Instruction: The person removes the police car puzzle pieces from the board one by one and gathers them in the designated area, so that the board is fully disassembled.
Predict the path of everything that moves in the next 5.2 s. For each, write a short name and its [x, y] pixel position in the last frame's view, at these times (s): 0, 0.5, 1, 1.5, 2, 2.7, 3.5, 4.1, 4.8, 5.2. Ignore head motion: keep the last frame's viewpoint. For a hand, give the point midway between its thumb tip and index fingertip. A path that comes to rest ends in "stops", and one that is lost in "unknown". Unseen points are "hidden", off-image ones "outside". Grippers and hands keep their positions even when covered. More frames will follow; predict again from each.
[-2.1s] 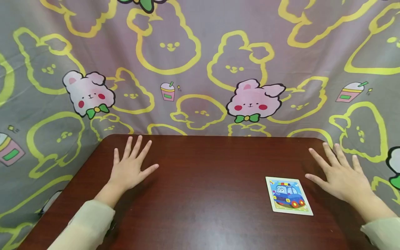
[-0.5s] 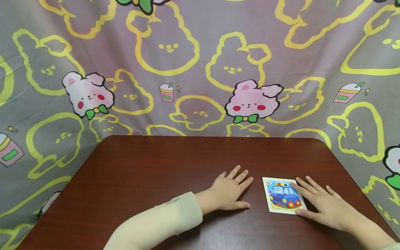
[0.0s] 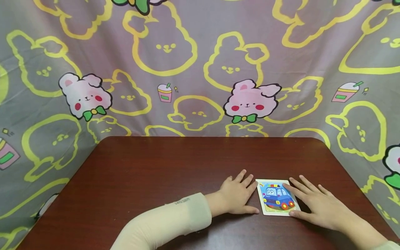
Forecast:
white police car puzzle board: [277, 197] [271, 196] [261, 196] [248, 195] [234, 194] [216, 197] [212, 199] stops
sky-blue corner piece with yellow patch: [264, 186] [258, 186] [249, 186] [236, 185] [222, 183] [206, 187] [201, 189] stops
puzzle piece with siren lights: [274, 186] [268, 186] [259, 185] [246, 184] [232, 183] [216, 186] [212, 188] stops
light blue corner puzzle piece: [284, 186] [277, 187] [268, 186] [254, 185] [241, 184] [224, 187] hidden hidden hidden hidden
dark blue car hood puzzle piece: [266, 197] [260, 196] [251, 195] [238, 195] [224, 193] [206, 196] [202, 199] stops
left hand: [259, 197] [255, 197] [247, 197] [233, 196] [219, 194] [201, 199] [197, 197] [198, 198] [198, 194] [198, 193]
right hand: [285, 198] [278, 197] [269, 198] [256, 197] [242, 195] [227, 200] [213, 192] [203, 193] stops

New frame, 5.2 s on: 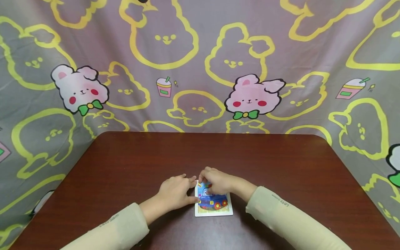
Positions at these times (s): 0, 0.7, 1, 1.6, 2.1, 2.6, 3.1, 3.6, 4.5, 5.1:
sky-blue corner piece with yellow patch: [202, 187] [202, 187] [200, 186] [202, 184] [216, 173] [233, 167] [241, 173] [244, 175] hidden hidden
right hand: [203, 189] [205, 187] [202, 187] [203, 182] [216, 171] [233, 165] [240, 170] [244, 173] [222, 179] [208, 190]

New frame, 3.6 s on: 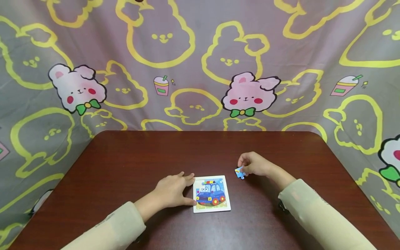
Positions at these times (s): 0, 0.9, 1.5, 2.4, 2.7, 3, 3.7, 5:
puzzle piece with siren lights: [210, 183] [210, 183] [209, 183] [209, 182] [209, 181] [208, 181] [207, 183] [219, 171]
right hand: [240, 170] [219, 176] [205, 187] [205, 187] [206, 187] [205, 185] [205, 184] [217, 169]

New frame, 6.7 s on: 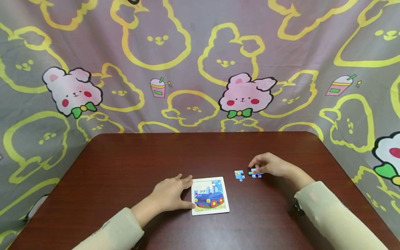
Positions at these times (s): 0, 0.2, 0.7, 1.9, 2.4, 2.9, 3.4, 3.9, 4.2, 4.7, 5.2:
light blue corner puzzle piece: [217, 184] [217, 184] [217, 184] [218, 184] [217, 182] [215, 182] [215, 181] [220, 179] [227, 176] [244, 170] [264, 168]
right hand: [254, 170] [253, 169] [245, 166] [214, 190] [214, 189] [213, 183] [213, 181] [220, 178] [226, 175] [244, 168] [263, 166]

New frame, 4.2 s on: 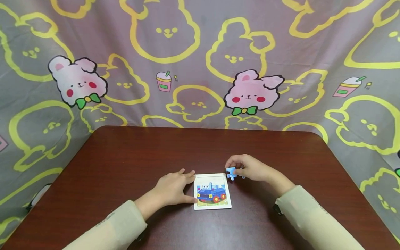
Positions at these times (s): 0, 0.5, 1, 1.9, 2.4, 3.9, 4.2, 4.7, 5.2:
light blue corner puzzle piece: [231, 173] [249, 167] [269, 167] [277, 170] stops
right hand: [229, 172] [248, 166] [267, 165] [275, 169] [277, 167] [206, 188] stops

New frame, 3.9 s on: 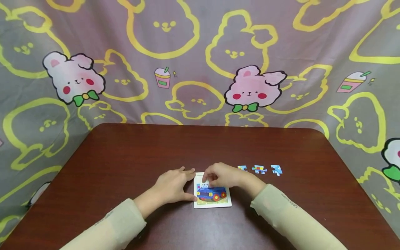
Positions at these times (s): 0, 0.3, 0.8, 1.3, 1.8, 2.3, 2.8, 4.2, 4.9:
dark blue car hood puzzle piece: [201, 188] [202, 188] [202, 188] [202, 188] [201, 188] [202, 188] [201, 189] [224, 181] [244, 181]
right hand: [206, 186] [207, 188] [207, 188] [208, 188] [209, 188] [206, 188] [205, 188] [227, 179] [248, 179]

